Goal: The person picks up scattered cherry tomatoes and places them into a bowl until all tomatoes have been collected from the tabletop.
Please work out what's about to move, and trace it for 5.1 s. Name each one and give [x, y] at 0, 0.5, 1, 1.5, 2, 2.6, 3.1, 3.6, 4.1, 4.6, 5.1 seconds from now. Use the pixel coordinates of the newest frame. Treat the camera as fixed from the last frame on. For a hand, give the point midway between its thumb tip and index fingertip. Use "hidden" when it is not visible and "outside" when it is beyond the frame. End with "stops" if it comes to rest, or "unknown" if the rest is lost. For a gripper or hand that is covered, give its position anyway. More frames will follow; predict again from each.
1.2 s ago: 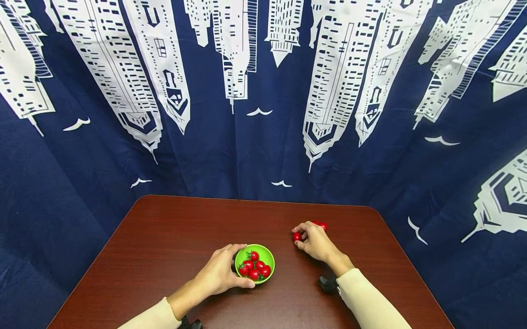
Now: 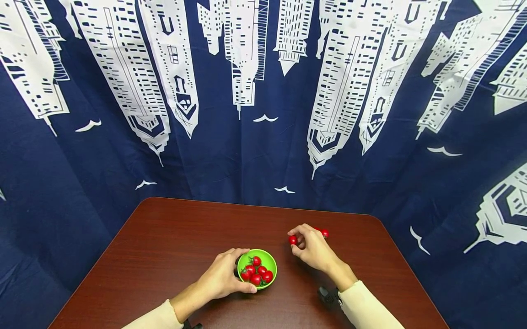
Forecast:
red cherry tomato: [293, 240] [286, 240] [280, 243] [273, 249] [268, 252] [267, 262] stops
right hand: [297, 241] [290, 242] [283, 245] [275, 250] [272, 254] [270, 255] [271, 254] [280, 248] [294, 241] [308, 236] [318, 233]

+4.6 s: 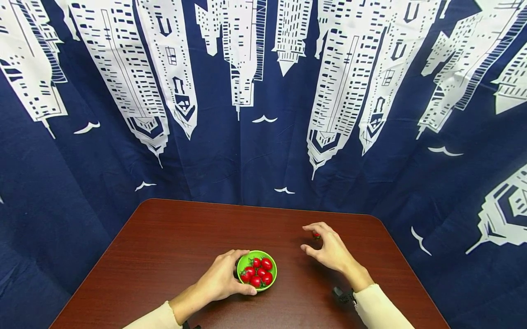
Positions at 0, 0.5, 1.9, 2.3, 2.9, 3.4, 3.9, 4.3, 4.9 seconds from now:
red cherry tomato: [324, 235] [324, 235] [327, 239] [329, 239] [326, 236] [317, 234] [307, 235] [298, 235] [286, 240]
right hand: [308, 237] [318, 234] [330, 240] [331, 239] [327, 236] [319, 234] [308, 236] [300, 237] [289, 242]

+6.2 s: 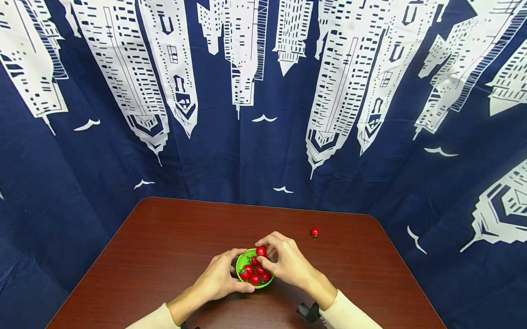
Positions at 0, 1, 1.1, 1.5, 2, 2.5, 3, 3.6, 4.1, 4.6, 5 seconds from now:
red cherry tomato: [261, 251] [245, 260] stops
right hand: [263, 253] [253, 256] [254, 256] [259, 253] [271, 247] [290, 239] [308, 232] [315, 231] stops

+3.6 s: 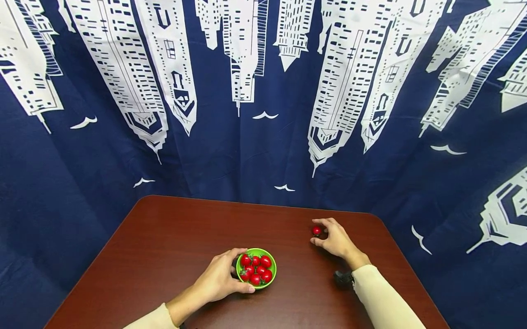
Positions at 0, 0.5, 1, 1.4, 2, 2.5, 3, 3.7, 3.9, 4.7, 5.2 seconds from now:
red cherry tomato: [316, 231] [316, 231] [316, 232] [315, 232] [313, 233] [310, 233] [306, 234] [294, 235] [290, 237] [273, 248] [264, 256]
right hand: [317, 231] [318, 233] [318, 233] [316, 234] [315, 234] [313, 233] [308, 234] [296, 237] [292, 239] [275, 250] [265, 260]

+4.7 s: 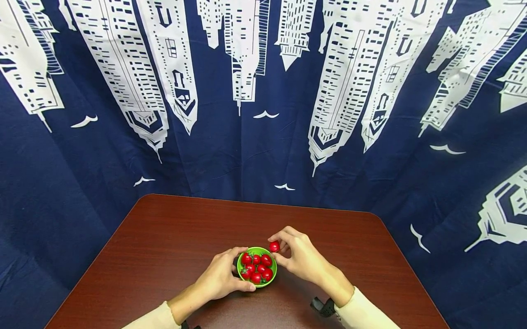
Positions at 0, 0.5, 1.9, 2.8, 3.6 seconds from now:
red cherry tomato: [274, 247] [265, 255] [256, 268] stops
right hand: [276, 249] [266, 258] [262, 261] [271, 255] [289, 250]

